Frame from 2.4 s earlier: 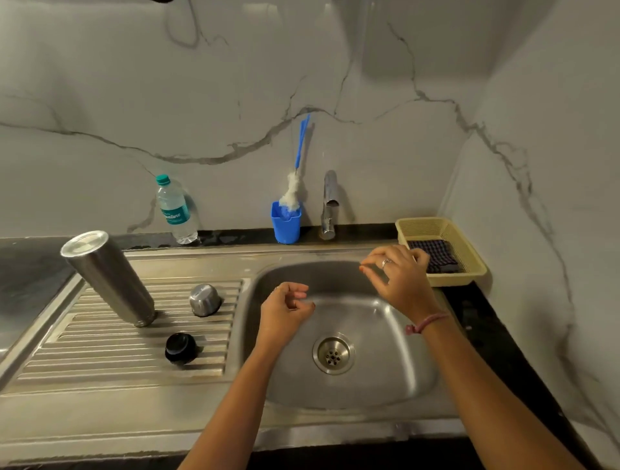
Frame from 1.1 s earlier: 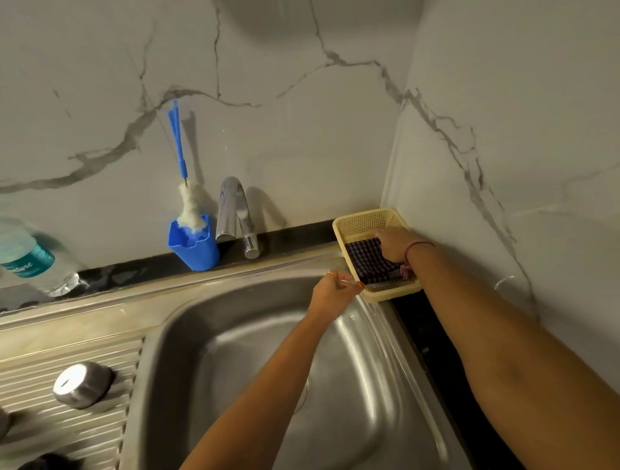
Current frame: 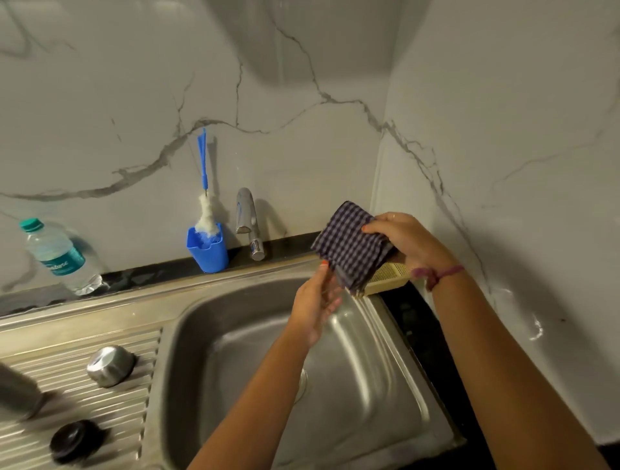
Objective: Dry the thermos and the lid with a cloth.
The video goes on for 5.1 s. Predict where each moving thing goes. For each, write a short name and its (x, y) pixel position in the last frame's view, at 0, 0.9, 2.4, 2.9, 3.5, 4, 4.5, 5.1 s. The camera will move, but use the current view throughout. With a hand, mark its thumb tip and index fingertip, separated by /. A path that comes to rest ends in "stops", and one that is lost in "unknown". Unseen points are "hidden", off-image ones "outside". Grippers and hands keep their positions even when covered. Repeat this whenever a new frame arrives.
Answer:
stainless steel thermos: (16, 393) (16, 393) outside outside (130, 291) (230, 310) (255, 341) (244, 354)
purple checkered cloth: (352, 244) (191, 372) (96, 377) (117, 376) (232, 361) (295, 347) (232, 279) (194, 295)
left hand: (327, 266)/(340, 271) (177, 346)/(198, 345) outside outside (128, 308)/(90, 254) (244, 325)/(204, 271) (270, 337)/(238, 297) (246, 337)/(230, 304)
right hand: (361, 227)/(362, 231) (219, 348)/(210, 343) (146, 352)/(148, 343) (169, 352)/(165, 344) (265, 339)/(261, 330) (321, 321)/(305, 319) (247, 283)/(238, 277) (216, 303)/(211, 273)

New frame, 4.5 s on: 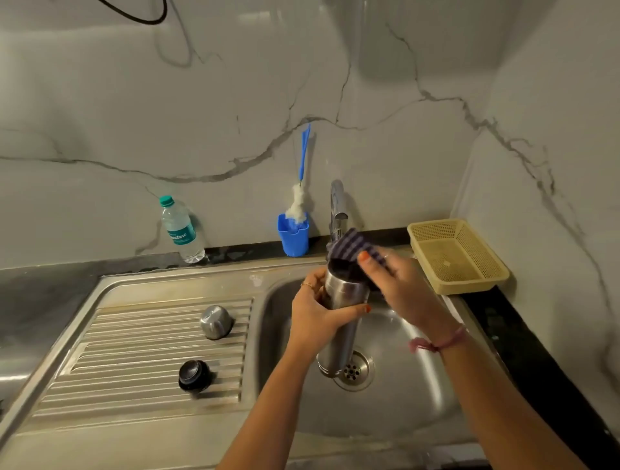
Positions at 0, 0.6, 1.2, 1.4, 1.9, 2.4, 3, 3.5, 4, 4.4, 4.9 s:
stainless steel thermos: (342, 318) (328, 326) (320, 321) (332, 328) (323, 306) (330, 308) (316, 279) (337, 303) (324, 273) (329, 285) (330, 286)
purple checkered cloth: (356, 249) (325, 262) (334, 261) (351, 275) (333, 273) (329, 229) (353, 311) (334, 223) (353, 300) (343, 252) (323, 211)
left hand: (367, 311)/(337, 273) (344, 309)/(329, 279) (340, 305)/(330, 274) (342, 299)/(334, 277) (312, 263)/(322, 261) (320, 247)/(328, 245) (291, 237)/(308, 243) (327, 255)/(329, 252) (305, 234)/(314, 238) (305, 234)/(323, 237) (312, 233)/(319, 239)
right hand: (357, 257)/(345, 253) (327, 272)/(321, 248) (341, 277)/(333, 256) (360, 267)/(343, 257) (329, 282)/(343, 249) (326, 239)/(341, 209) (350, 324)/(359, 287) (337, 233)/(344, 206) (347, 312)/(359, 273) (337, 259)/(344, 232) (320, 207)/(313, 205)

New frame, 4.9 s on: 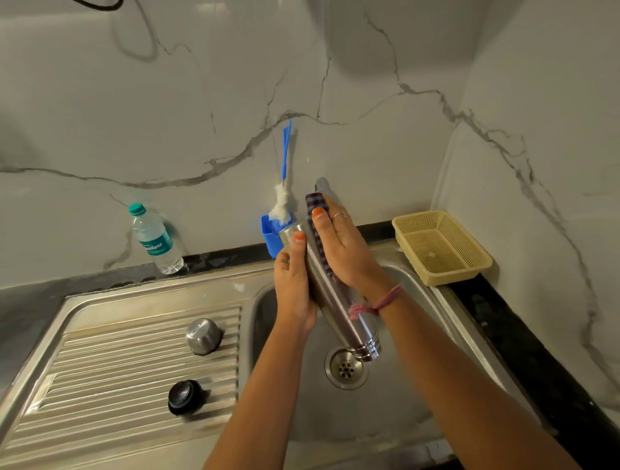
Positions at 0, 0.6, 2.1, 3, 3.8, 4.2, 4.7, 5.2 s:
stainless steel thermos: (328, 291) (308, 274) (312, 275) (309, 282) (309, 288) (294, 279) (308, 281) (328, 312)
purple checkered cloth: (317, 213) (333, 280) (329, 249) (314, 252) (308, 246) (319, 273) (341, 327) (321, 217)
left hand: (307, 237)/(312, 241) (287, 235)/(302, 239) (306, 244)/(298, 232) (292, 250)/(316, 247) (295, 253)/(319, 254) (287, 251)/(293, 249) (303, 255)/(290, 260) (308, 267)/(326, 270)
right hand: (314, 210)/(304, 207) (329, 288)/(339, 251) (315, 253)/(337, 217) (311, 257)/(322, 216) (309, 240)/(317, 210) (288, 292)/(304, 242) (317, 349)/(348, 281) (314, 214)/(325, 202)

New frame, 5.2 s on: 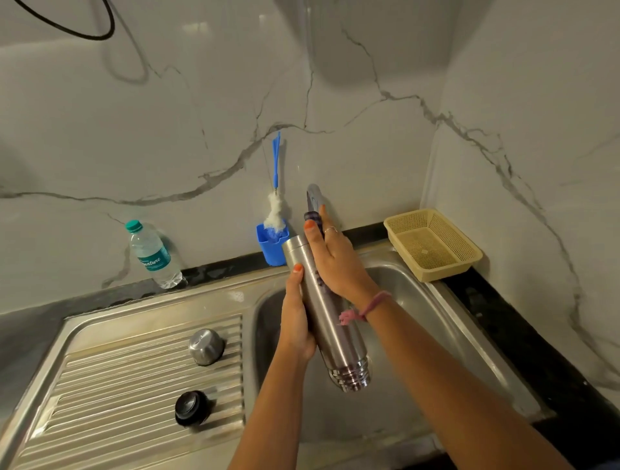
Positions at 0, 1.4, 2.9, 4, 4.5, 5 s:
stainless steel thermos: (326, 312) (311, 280) (318, 314) (325, 310) (307, 293) (307, 283)
purple checkered cloth: (314, 221) (348, 322) (323, 263) (305, 218) (362, 352) (371, 347)
left hand: (305, 270)/(323, 272) (306, 258)/(301, 261) (308, 280)/(324, 279) (310, 274)/(323, 275) (285, 272)/(305, 270) (305, 255)/(299, 262)
right hand: (307, 219)/(317, 207) (325, 345)/(357, 280) (314, 261)/(317, 240) (296, 221)/(302, 195) (359, 298)/(328, 314) (364, 303)/(346, 300)

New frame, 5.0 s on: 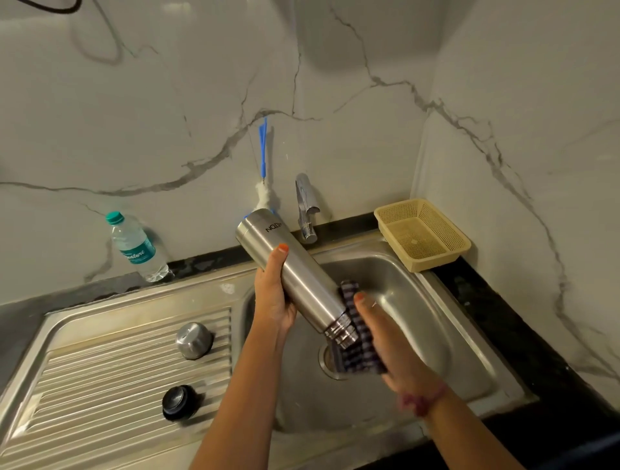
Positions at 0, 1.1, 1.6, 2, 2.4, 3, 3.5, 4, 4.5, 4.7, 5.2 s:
stainless steel thermos: (295, 275) (308, 274) (307, 265) (306, 259) (305, 252) (320, 252) (330, 233) (328, 235) (325, 235) (320, 233) (327, 232)
purple checkered cloth: (359, 339) (363, 361) (362, 363) (361, 364) (359, 365) (358, 327) (364, 319) (366, 312) (348, 352) (355, 354) (367, 348)
left hand: (293, 247)/(288, 253) (302, 243)/(314, 242) unknown
right hand: (353, 295)/(335, 292) (350, 320)/(327, 325) unknown

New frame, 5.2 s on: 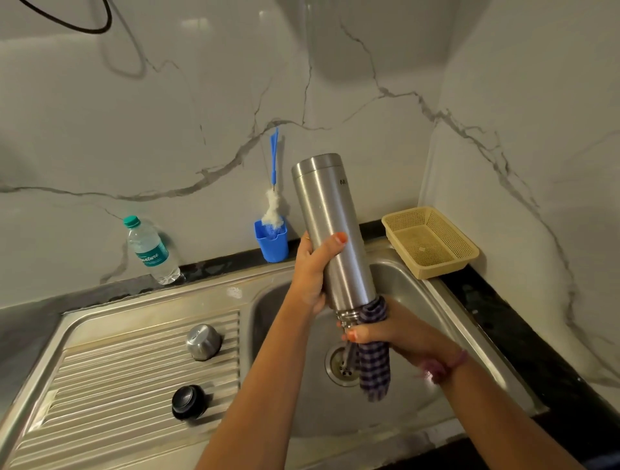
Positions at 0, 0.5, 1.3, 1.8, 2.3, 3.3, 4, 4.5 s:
stainless steel thermos: (335, 236) (333, 240) (326, 255) (334, 253) (329, 245) (347, 306) (331, 275) (338, 285)
purple checkered cloth: (373, 351) (382, 353) (379, 367) (381, 363) (360, 329) (349, 245) (348, 314) (351, 209)
left hand: (354, 242)/(337, 228) (357, 248)/(344, 233) (342, 258)/(366, 244) (340, 255)/(336, 246) (331, 248)/(329, 246) (328, 273)/(352, 277) (328, 271)/(325, 270) (350, 302)/(339, 278)
right hand: (347, 339)/(337, 320) (359, 338)/(343, 318) (354, 349)/(334, 336) (352, 350)/(340, 327) (323, 321)/(365, 279) (332, 246)/(372, 218) (338, 317)/(360, 283) (353, 194)/(342, 200)

